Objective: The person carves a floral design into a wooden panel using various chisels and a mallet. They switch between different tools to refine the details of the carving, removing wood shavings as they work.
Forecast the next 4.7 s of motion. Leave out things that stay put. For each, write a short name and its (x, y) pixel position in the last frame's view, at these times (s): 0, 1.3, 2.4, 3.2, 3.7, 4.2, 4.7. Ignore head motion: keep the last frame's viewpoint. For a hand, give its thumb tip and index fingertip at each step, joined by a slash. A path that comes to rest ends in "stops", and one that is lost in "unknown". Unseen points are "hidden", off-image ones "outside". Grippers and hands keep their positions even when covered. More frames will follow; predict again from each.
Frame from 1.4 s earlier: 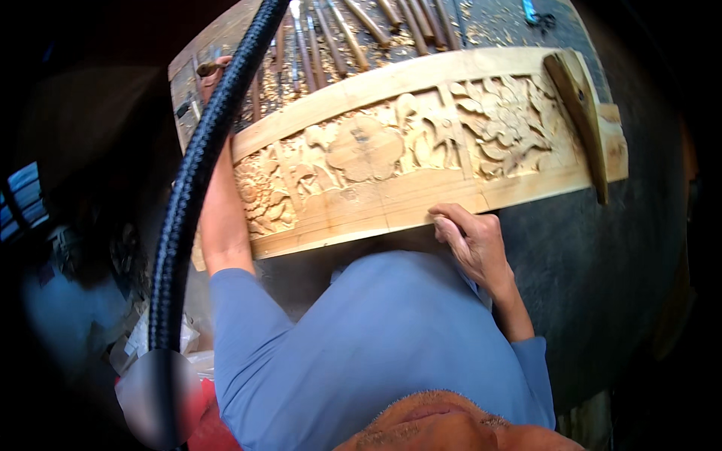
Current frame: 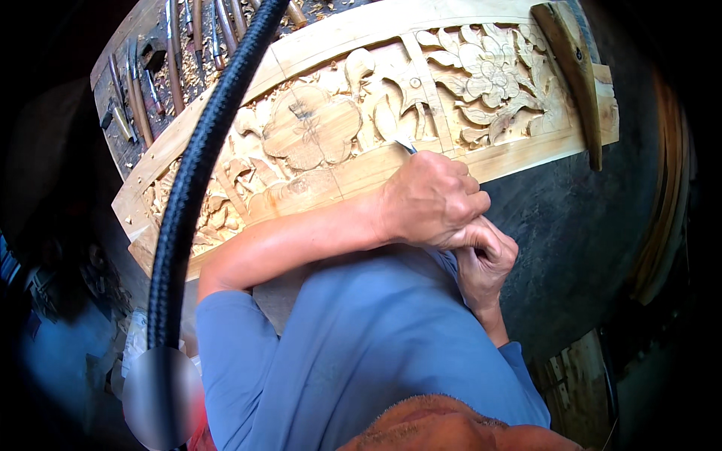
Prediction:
fishtail chisel with wooden handle: (411, 150) (405, 151) (406, 146) (405, 144) stops
left hand: (488, 247)/(460, 209) (497, 238)/(461, 202) (497, 233)/(446, 208) (501, 238)/(445, 209) (504, 227)/(443, 204) (499, 235)/(440, 211) (501, 222)/(439, 207)
right hand: (452, 227)/(454, 234) (469, 218)/(467, 214) (447, 219)/(452, 227) (448, 221)/(451, 226) (447, 220)/(452, 228) (447, 227)/(455, 240) (444, 220)/(447, 227)

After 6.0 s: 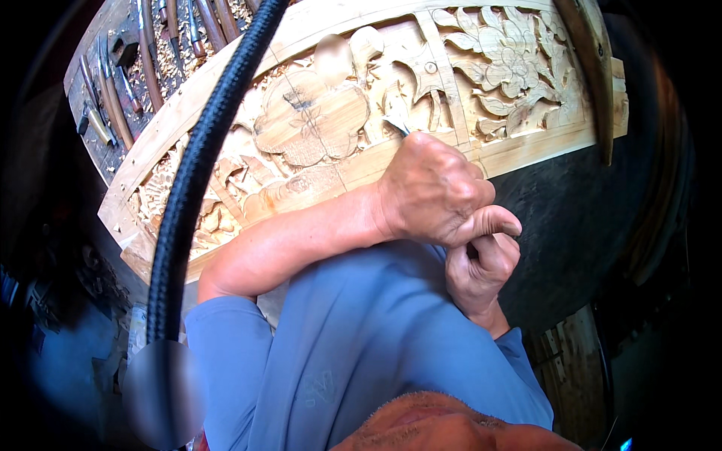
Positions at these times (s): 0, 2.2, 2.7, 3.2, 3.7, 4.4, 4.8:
fishtail chisel with wooden handle: (404, 133) (403, 127) (405, 109) (434, 132) (413, 149) stops
left hand: (515, 228)/(450, 208) (516, 226)/(451, 194) (513, 220)/(442, 192) (504, 252)/(467, 207) (495, 260)/(454, 222) (509, 253)/(454, 217) (515, 244)/(456, 215)
right hand: (455, 222)/(457, 232) (455, 213)/(457, 219) (451, 209)/(452, 214) (453, 219)/(453, 212) (447, 240)/(455, 248) (458, 241)/(459, 245) (456, 240)/(454, 239)

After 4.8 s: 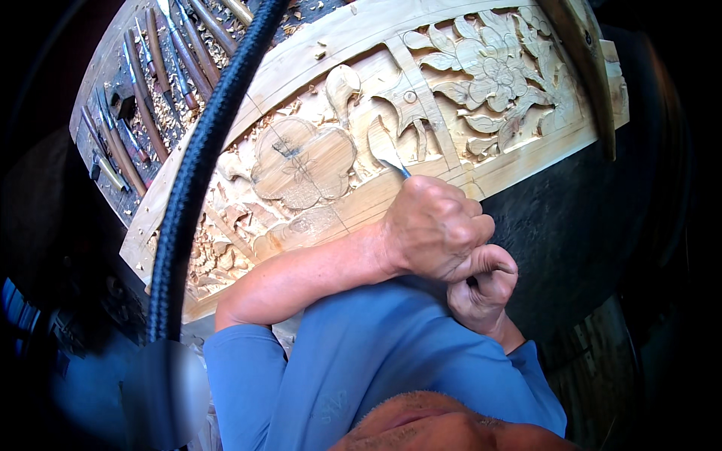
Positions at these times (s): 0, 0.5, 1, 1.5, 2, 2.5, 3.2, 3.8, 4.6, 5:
fishtail chisel with wooden handle: (405, 174) (404, 165) (405, 170) (404, 166) (403, 153) (404, 168) (400, 146) (403, 155) (434, 175) (411, 177)
left hand: (510, 264)/(452, 239) (505, 251)/(452, 233) (499, 257)/(453, 237) (511, 252)/(451, 236) (514, 248)/(452, 230) (508, 273)/(452, 236) (515, 251)/(450, 222) (514, 262)/(450, 230) (493, 292)/(470, 242) (488, 277)/(460, 238)
right hand: (455, 260)/(452, 261) (451, 249)/(450, 254) (452, 254)/(455, 265) (454, 247)/(446, 245) (449, 239)/(443, 232) (457, 260)/(455, 263) (442, 246)/(441, 242) (451, 251)/(452, 242) (450, 249)/(455, 258) (455, 252)/(459, 262)

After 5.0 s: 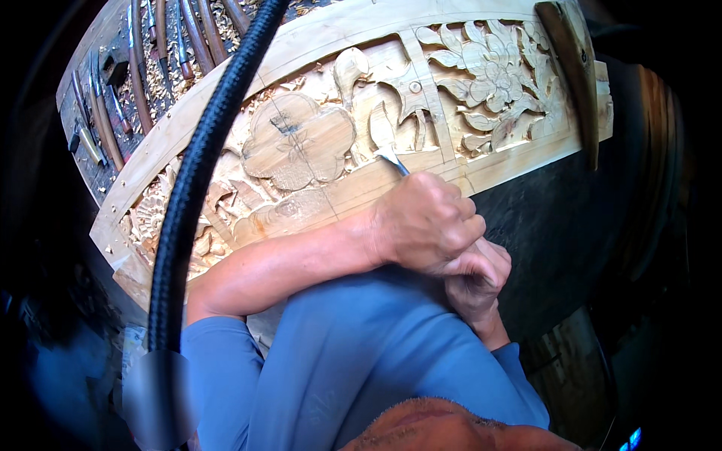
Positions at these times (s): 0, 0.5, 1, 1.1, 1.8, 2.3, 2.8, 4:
fishtail chisel with wooden handle: (403, 169) (401, 169) (391, 151) (397, 156) (414, 167) (405, 168) (402, 162) (400, 162)
left hand: (478, 272)/(450, 232) (489, 275)/(445, 234) (489, 250)/(442, 220) (491, 257)/(448, 224) (488, 279)/(454, 234) (491, 279)/(451, 237) (492, 256)/(446, 227) (500, 251)/(455, 226)
right hand: (443, 248)/(448, 257) (450, 246)/(456, 254) (434, 240)/(439, 242) (437, 241)/(442, 244) (447, 243)/(452, 243) (451, 255)/(453, 252) (449, 247)/(456, 255) (460, 240)/(471, 246)

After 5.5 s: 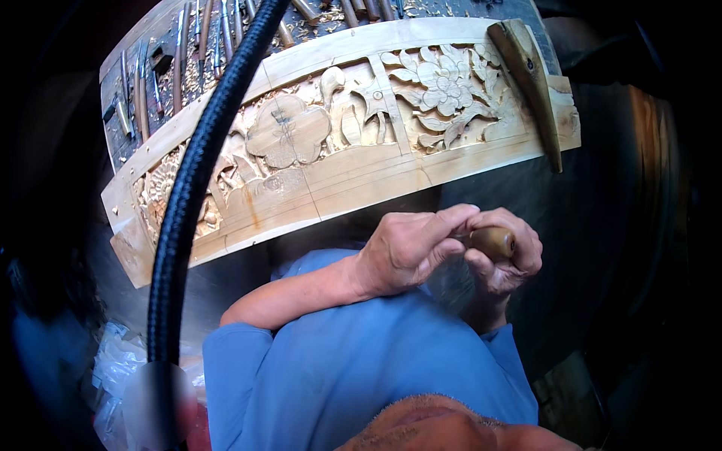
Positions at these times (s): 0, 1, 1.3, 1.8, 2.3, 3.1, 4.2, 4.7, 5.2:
fishtail chisel with wooden handle: (485, 239) (382, 78) (376, 75) (373, 79) (371, 87) (403, 91) (377, 93) (386, 89) (389, 87)
left hand: (458, 244)/(468, 214) (381, 86)/(375, 74) (378, 82)/(376, 67) (372, 89)/(371, 76) (372, 93)/(372, 90) (395, 119)/(391, 99) (376, 121)/(374, 110) (388, 112)/(381, 103) (391, 109)/(381, 105)
right hand: (459, 259)/(483, 216) outside/(359, 9) outside/(350, 10) outside/(349, 14) outside/(346, 23) outside/(450, 40) outside/(382, 22) outside outside/(406, 27)

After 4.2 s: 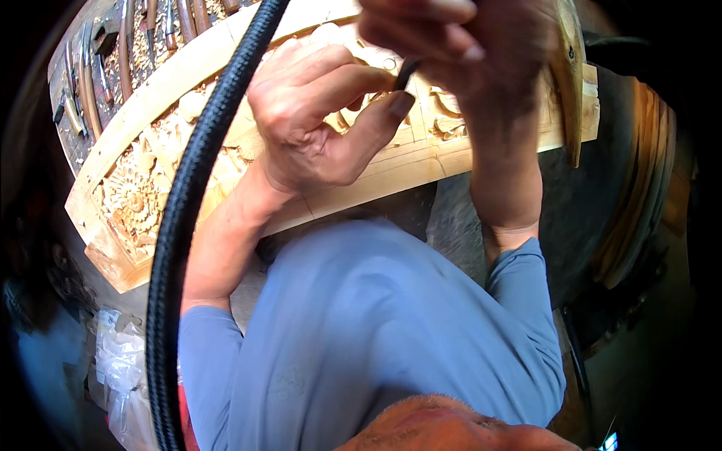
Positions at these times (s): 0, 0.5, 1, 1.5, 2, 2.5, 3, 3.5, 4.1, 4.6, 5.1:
fishtail chisel with wooden handle: (407, 70) (415, 61) (414, 56) (406, 101) (404, 49) (392, 45) (376, 51) (367, 46) (478, 94) (420, 72) (424, 74)
left hand: (391, 99)/(390, 86) (403, 85)/(396, 74) (406, 80)/(395, 75) (341, 82)/(350, 94) (391, 80)/(388, 58) (393, 72)/(384, 58) (384, 71)/(372, 66) (364, 65)/(353, 71) (386, 84)/(381, 61) (407, 101)/(396, 84) (401, 101)/(393, 85)

